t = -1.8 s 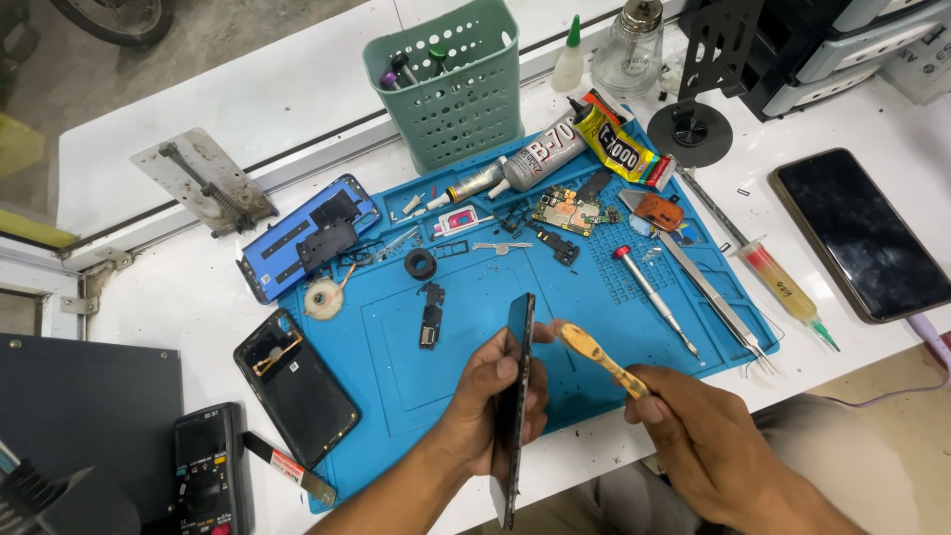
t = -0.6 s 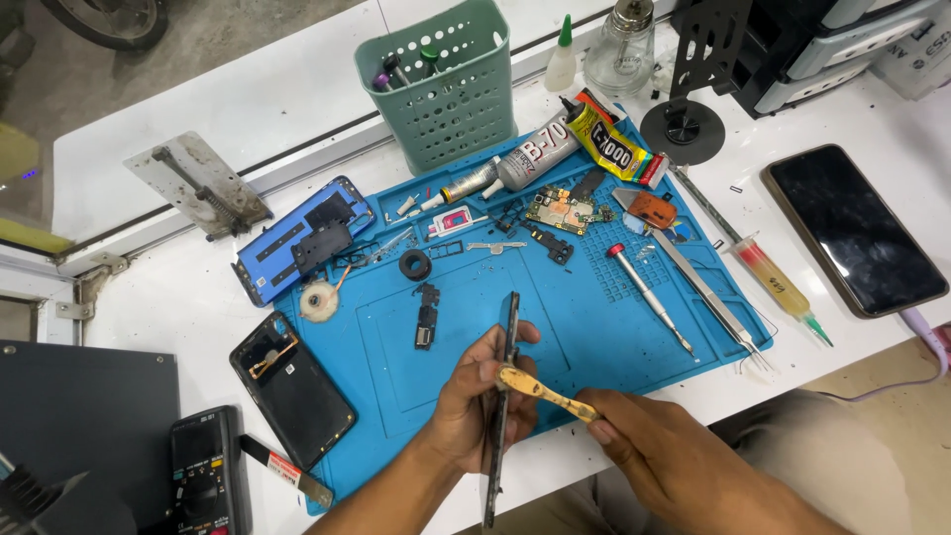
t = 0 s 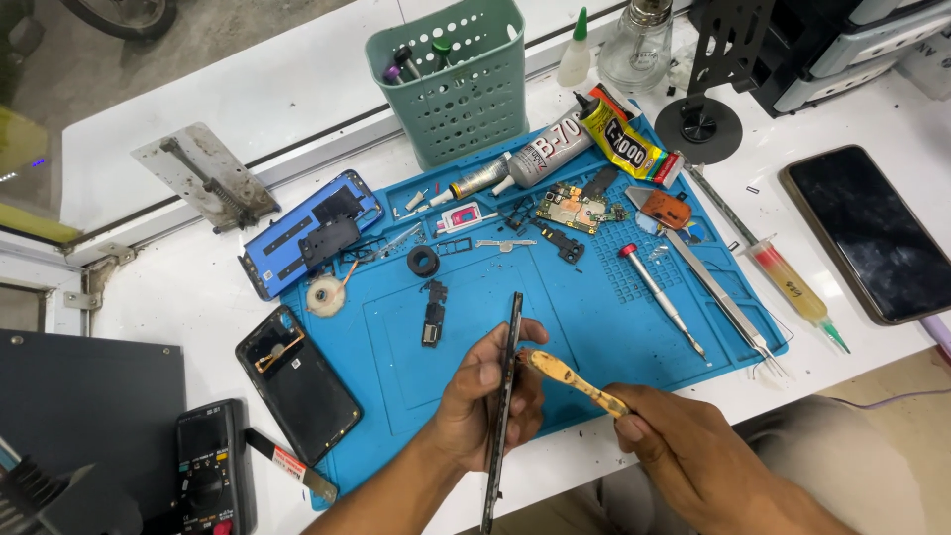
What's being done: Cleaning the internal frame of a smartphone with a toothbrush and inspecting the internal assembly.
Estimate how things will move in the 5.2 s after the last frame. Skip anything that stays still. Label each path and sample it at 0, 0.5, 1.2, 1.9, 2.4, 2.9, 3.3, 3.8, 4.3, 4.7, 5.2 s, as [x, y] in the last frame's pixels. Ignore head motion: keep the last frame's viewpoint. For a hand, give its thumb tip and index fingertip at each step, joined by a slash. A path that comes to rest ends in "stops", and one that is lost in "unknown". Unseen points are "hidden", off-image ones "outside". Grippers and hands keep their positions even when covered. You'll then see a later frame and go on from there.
black smartphone with exposed battery: [502, 410] [501, 408] [507, 416] [533, 425] [513, 415] [503, 410] [518, 415] stops
yellow toothbrush: [615, 407] [597, 416] [614, 409] [595, 423] [595, 419] [597, 415] [599, 418] stops
left hand: [501, 369]/[540, 339] [500, 367]/[543, 338] [506, 375]/[546, 341] [545, 400]/[571, 351] [514, 368]/[550, 343] [504, 366]/[543, 340] [517, 372]/[555, 349] [520, 373]/[555, 348] [521, 376]/[559, 351] [521, 377]/[560, 352] [528, 380]/[562, 354]
right hand: [626, 424]/[593, 402] [604, 432]/[573, 403] [625, 423]/[600, 432] [603, 440]/[577, 431] [602, 433]/[571, 418] [605, 432]/[573, 405] [604, 432]/[574, 419] [605, 433]/[573, 418] [605, 435]/[578, 428] stops

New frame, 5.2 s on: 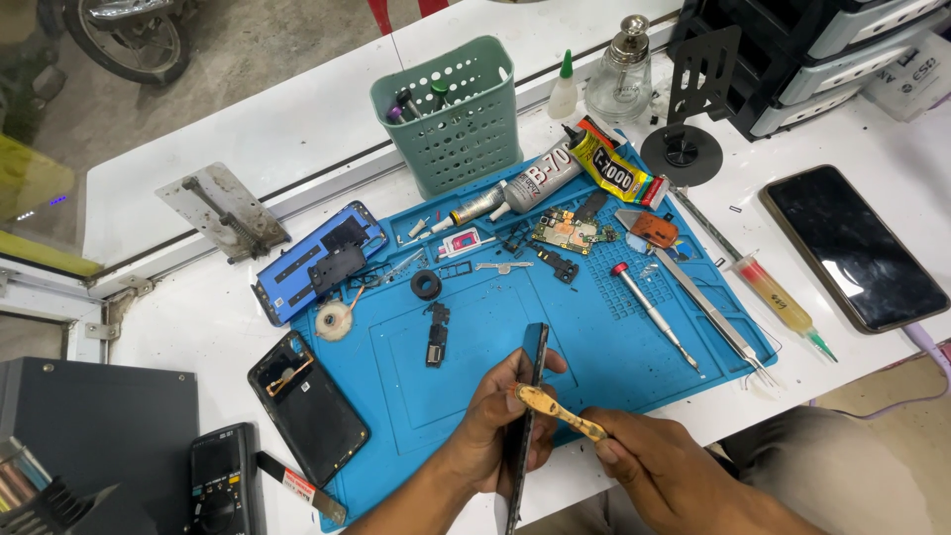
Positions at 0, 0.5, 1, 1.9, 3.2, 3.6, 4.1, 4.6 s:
black smartphone with exposed battery: [522, 431] [510, 423] [501, 418] [507, 420] [506, 421] [507, 419] [514, 420] [520, 416]
yellow toothbrush: [596, 434] [592, 427] [607, 413] [595, 417] [611, 411] [604, 414] [680, 317] [684, 316]
left hand: [527, 393]/[560, 368] [507, 378]/[546, 357] [498, 374]/[536, 353] [508, 375]/[539, 350] [504, 379]/[535, 349] [506, 379]/[536, 349] [516, 379]/[540, 351] [524, 378]/[539, 349]
right hand: [601, 447]/[577, 442] [600, 442]/[571, 417] [616, 427]/[586, 405] [606, 433]/[576, 408] [621, 428]/[589, 394] [615, 431]/[583, 398] [699, 363]/[703, 303] [698, 351]/[688, 321]

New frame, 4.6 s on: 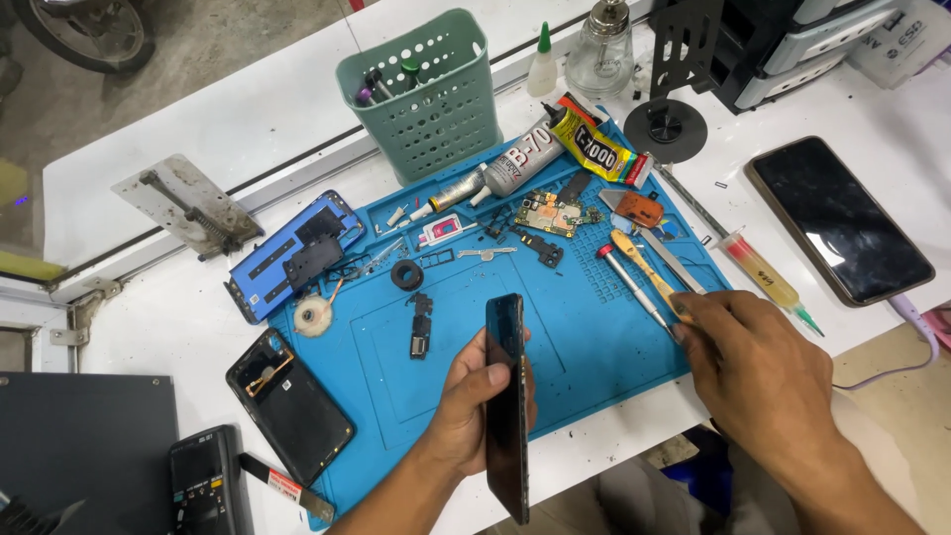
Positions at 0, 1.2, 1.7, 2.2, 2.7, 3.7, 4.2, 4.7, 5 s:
black smartphone with exposed battery: [507, 407] [527, 411] [532, 416] [532, 419] [532, 419] [534, 417] [520, 394] [498, 349] [491, 359]
yellow toothbrush: [670, 297] [678, 316] stops
left hand: [508, 368]/[524, 337] [535, 385]/[536, 322] [542, 400]/[549, 335] [541, 403]/[545, 337] [544, 404]/[543, 343] [547, 405]/[545, 344] [527, 369]/[513, 311] [518, 386]/[502, 297] [469, 361]/[551, 340]
right hand: [685, 333]/[675, 302] [591, 409]/[566, 406] [574, 398]/[572, 414] [575, 400]/[573, 416] [577, 403]/[573, 417] [573, 403]/[571, 422] [546, 423]/[546, 387] [524, 405]/[516, 363] [538, 419]/[530, 369]

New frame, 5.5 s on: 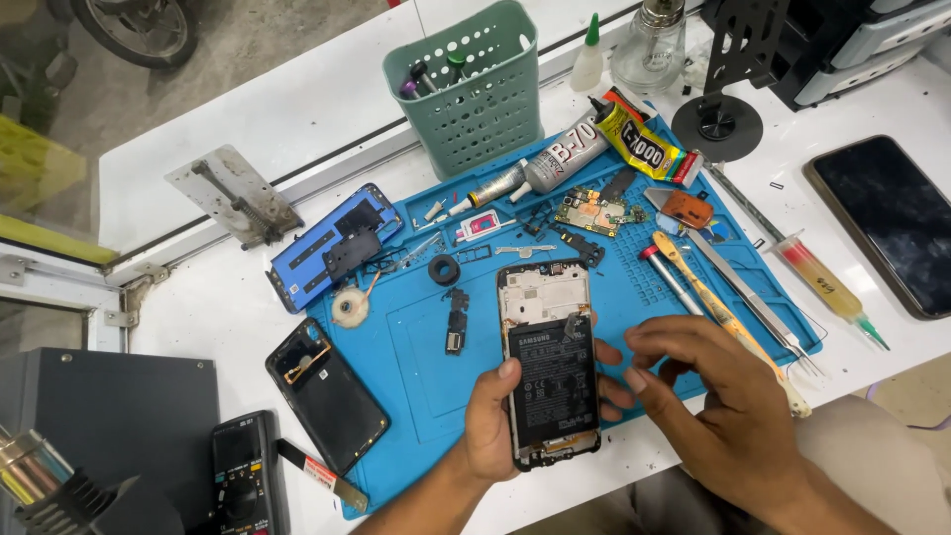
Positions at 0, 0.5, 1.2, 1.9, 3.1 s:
black smartphone with exposed battery: [550, 364] [539, 342] [539, 344] [535, 343] [572, 372]
left hand: [517, 360]/[596, 330] [491, 324]/[578, 308] [489, 325]/[571, 304] [489, 328]/[558, 296] [541, 361]/[613, 349]
right hand: [633, 377]/[627, 346] [611, 377]/[603, 362] [622, 440]/[608, 392] [834, 313]/[828, 299] [817, 314]/[823, 303]

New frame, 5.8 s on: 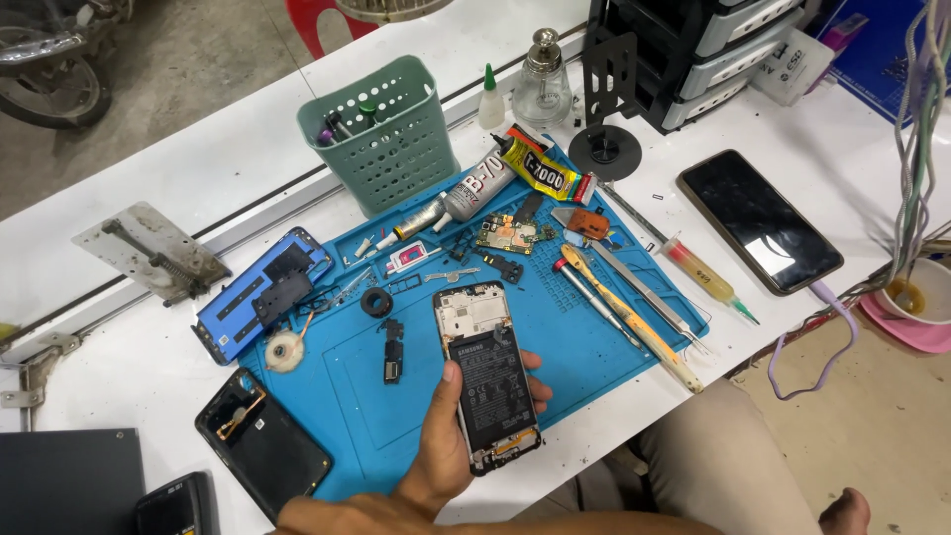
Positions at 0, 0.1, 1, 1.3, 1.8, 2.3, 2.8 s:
black smartphone with exposed battery: [487, 377] [484, 378] [444, 354] stops
metal opening tool with red and white label: hidden hidden [585, 327] [576, 335] [574, 342] [551, 363] [566, 345]
left hand: [451, 361]/[518, 343] [445, 366]/[505, 336] [447, 357]/[475, 319] stops

